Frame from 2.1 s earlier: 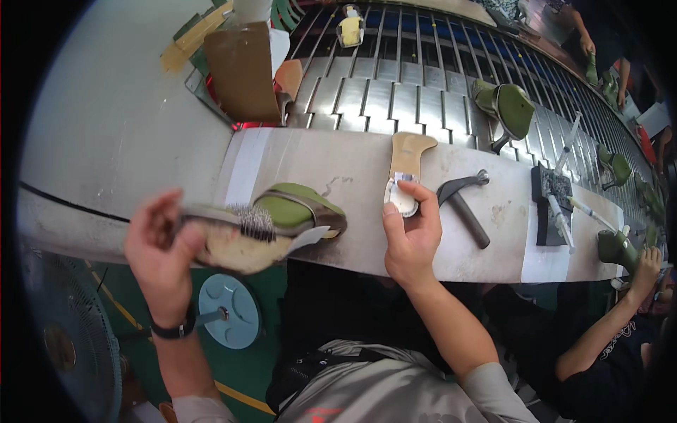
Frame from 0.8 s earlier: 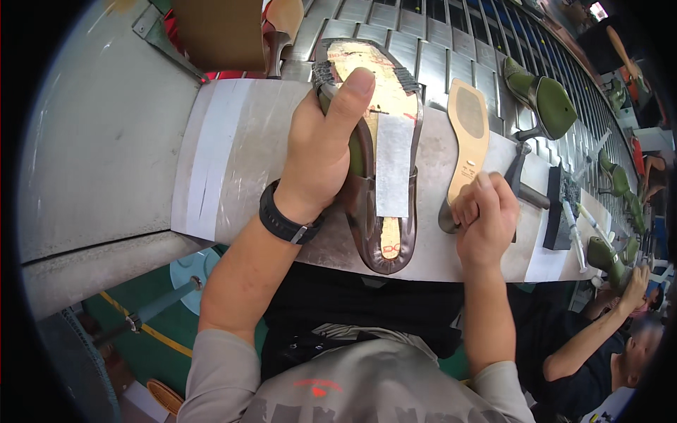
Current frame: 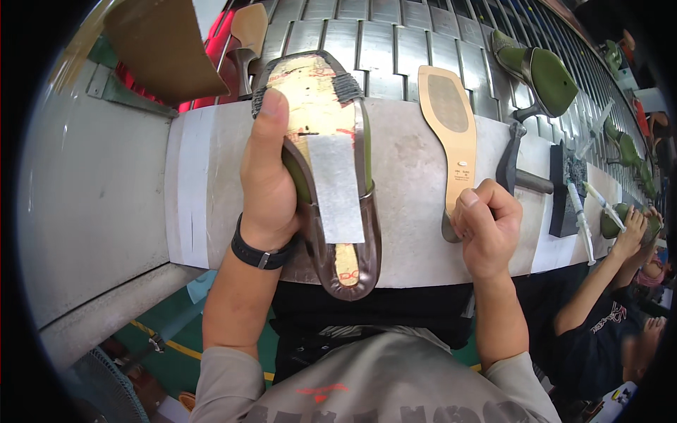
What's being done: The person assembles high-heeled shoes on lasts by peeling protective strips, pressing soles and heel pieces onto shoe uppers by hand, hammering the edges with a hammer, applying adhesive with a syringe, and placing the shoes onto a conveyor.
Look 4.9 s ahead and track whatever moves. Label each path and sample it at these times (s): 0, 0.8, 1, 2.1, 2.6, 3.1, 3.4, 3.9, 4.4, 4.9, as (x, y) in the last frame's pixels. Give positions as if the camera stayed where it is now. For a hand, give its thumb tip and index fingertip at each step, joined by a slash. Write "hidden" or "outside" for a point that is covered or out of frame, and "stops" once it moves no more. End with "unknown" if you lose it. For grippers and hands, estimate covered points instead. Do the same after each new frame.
metallic shoe upper on green last: (323, 169) (316, 170) (318, 167) (312, 172) (311, 174) (309, 175) (310, 176) (316, 174) (320, 172) (320, 168)
left hand: (263, 85)/(333, 86) (234, 93)/(310, 93) (241, 87)/(315, 86) (241, 86)/(313, 93) (243, 85)/(309, 89) (246, 84)/(312, 93) (244, 79)/(309, 87) (255, 77)/(322, 93) (258, 79)/(325, 95) (263, 78)/(325, 89)
right hand: (462, 191)/(469, 217) (455, 197)/(465, 221) (456, 195)/(465, 218) (351, 198)/(365, 178) (350, 196)/(364, 176) (348, 192)/(361, 178) (345, 187)/(359, 177) (350, 183)/(363, 173) (386, 218)/(399, 196) (454, 167)/(448, 173)

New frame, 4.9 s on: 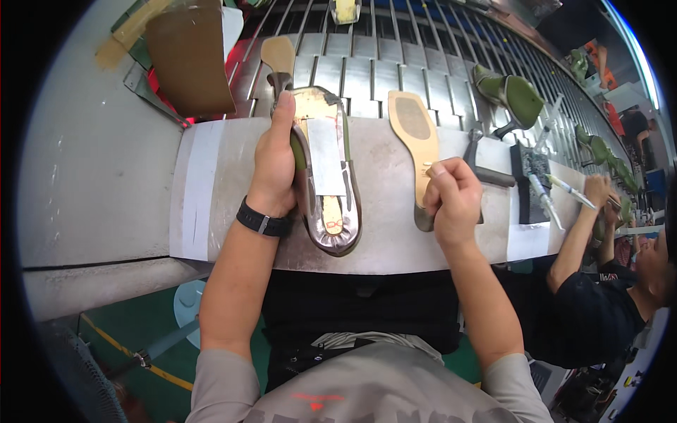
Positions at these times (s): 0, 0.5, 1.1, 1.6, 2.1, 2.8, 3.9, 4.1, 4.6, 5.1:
metallic shoe upper on green last: (323, 167) (327, 163) (306, 198) (372, 281) (318, 309) (320, 305) (340, 256) (337, 255) (305, 255) (272, 348)
tan sole with high heel: (421, 151) (440, 261) (437, 220) (396, 335) (367, 319) (377, 324) (431, 222) (432, 221) (406, 262) (312, 380)
left hand: (283, 91)/(327, 106) (286, 89)/(327, 103) (271, 147)/(289, 90) (384, 272)/(385, 184) (358, 416)/(371, 245) (345, 352)/(383, 271) (333, 87)/(427, 84) (337, 94)/(427, 84) (344, 309)/(366, 143) (240, 380)/(259, 335)
right hand: (430, 165)/(426, 173) (483, 324)/(468, 296) (435, 230)/(422, 228) (405, 351)/(379, 351) (378, 344)/(358, 354) (384, 349)/(360, 338) (455, 219)/(397, 222) (451, 223)/(397, 225) (450, 273)/(389, 266) (323, 378)/(328, 367)

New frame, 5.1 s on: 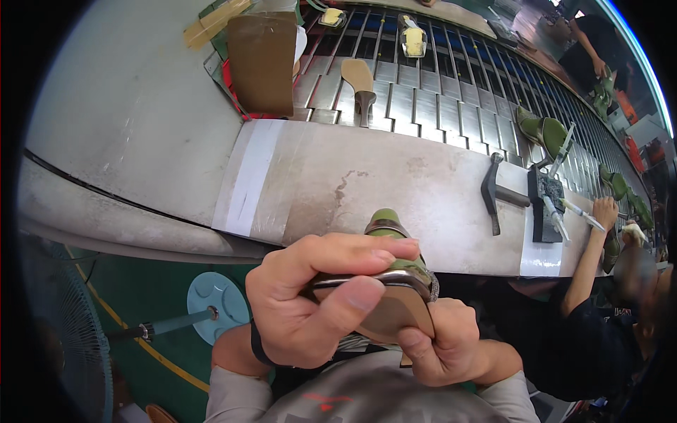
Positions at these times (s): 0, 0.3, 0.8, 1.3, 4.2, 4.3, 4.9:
metallic shoe upper on green last: (394, 259) (378, 256) (363, 237) (352, 227) (414, 229) stops
tan sole with high heel: (394, 315) (377, 318) (327, 280) (319, 263) (439, 238) (437, 236) (440, 226)
left hand: (365, 284)/(375, 257) (369, 280)/(330, 260) (324, 231)/(304, 207) (282, 190)/(273, 180) (416, 117)/(443, 164) (417, 117)/(442, 164) (443, 140)/(450, 163)
right hand: (389, 329)/(394, 321) (359, 335)/(363, 318) (352, 302)/(379, 304) (360, 277)/(384, 280) (437, 207)/(446, 187) (439, 205)/(446, 184) (430, 196)/(448, 214)

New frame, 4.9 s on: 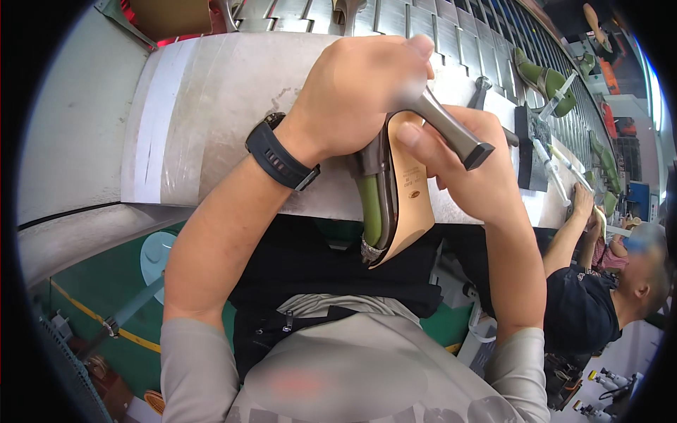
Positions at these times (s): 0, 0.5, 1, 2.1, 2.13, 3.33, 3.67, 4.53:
metallic shoe upper on green last: (373, 180) (381, 178) (387, 187) (391, 183) (391, 181) (397, 175) (400, 178) (388, 149)
tan sole with high heel: (413, 169) (418, 173) (422, 173) (424, 156) (424, 155) (429, 164) (430, 167) (389, 192)
left hand: (423, 41)/(426, 79) (433, 34)/(429, 80) (416, 37)/(436, 73) (418, 38)/(434, 71) (421, 38)/(435, 70) (433, 49)/(434, 74) (446, 60)/(432, 74) (365, 193)/(352, 157)
right hand: (397, 124)/(421, 151) (397, 127)/(420, 145) (414, 162)/(436, 174) (413, 155)/(404, 130) (411, 155)/(403, 130) (414, 192)/(421, 125) (404, 152)/(403, 122) (406, 181)/(429, 165)

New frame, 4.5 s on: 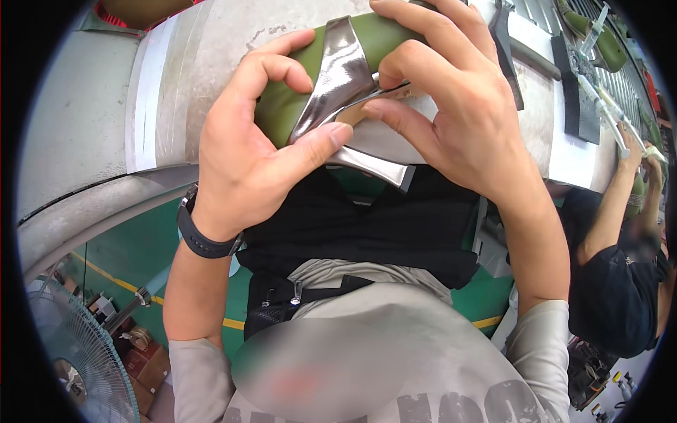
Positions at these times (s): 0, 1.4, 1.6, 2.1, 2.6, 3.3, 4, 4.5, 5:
metallic shoe upper on green last: (349, 66) (364, 41) (371, 43) (379, 40) (399, 56) (412, 45) (405, 46) (406, 41) (408, 41)
tan sole with high heel: (360, 122) (366, 106) (377, 101) (387, 103) (406, 99) (437, 81) (436, 74) (423, 76) (415, 80)
dark cobbler's hammer: (510, 51) (510, 51) (510, 51) (510, 51) (501, 63) (556, 43) (547, 28) (547, 119) (467, 172)
left hand: (332, 126)/(305, 84) (336, 97)/(321, 76) (343, 91)/(331, 34) (381, 81)/(365, 17) (445, 38)/(422, 11) (438, 59)/(420, 13) (421, 60)/(409, 7) (420, 32)/(418, 10) (417, 30)/(413, 8)
right hand: (385, 105)/(408, 77) (394, 86)/(411, 63) (426, 86)/(443, 58) (427, 79)/(435, 51) (525, 72)/(506, 38) (519, 8)/(497, 4) outside (486, 82)/(488, 36) (428, 147)/(452, 91)

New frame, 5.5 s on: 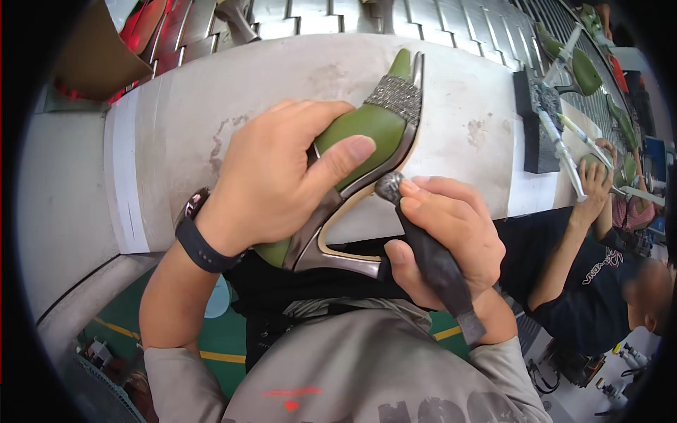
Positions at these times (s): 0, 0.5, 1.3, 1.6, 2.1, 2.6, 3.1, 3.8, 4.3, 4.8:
metallic shoe upper on green last: (349, 159) (361, 149) (352, 158) (358, 153) (363, 155) (353, 159) (365, 156) (382, 139) (352, 68) (385, 222)
tan sole with high heel: (362, 197) (368, 192) (356, 198) (364, 192) (370, 194) (365, 196) (366, 195) (394, 176) (418, 67) (489, 223)
dark cobbler's hammer: (432, 259) (411, 268) (395, 271) (380, 294) (408, 270) (425, 260) (405, 277) (528, 156) (491, 82) (582, 410)
left hand: (359, 137)/(351, 102) (368, 149)/(352, 118) (367, 142)/(349, 113) (367, 143)/(348, 115) (375, 132)/(351, 111) (360, 124)/(350, 106) (365, 126)/(353, 112) (409, 159)/(381, 76) (420, 147)/outside (497, 243)/(562, 82)
right hand: (393, 232)/(411, 196) (367, 261)/(366, 221) (365, 249)/(380, 217) (362, 239)/(367, 213) (368, 251)/(375, 218) (374, 255)/(371, 220) (363, 258)/(368, 229) (503, 134)/(494, 114) (454, 52)/(441, 51) outside/(570, 381)

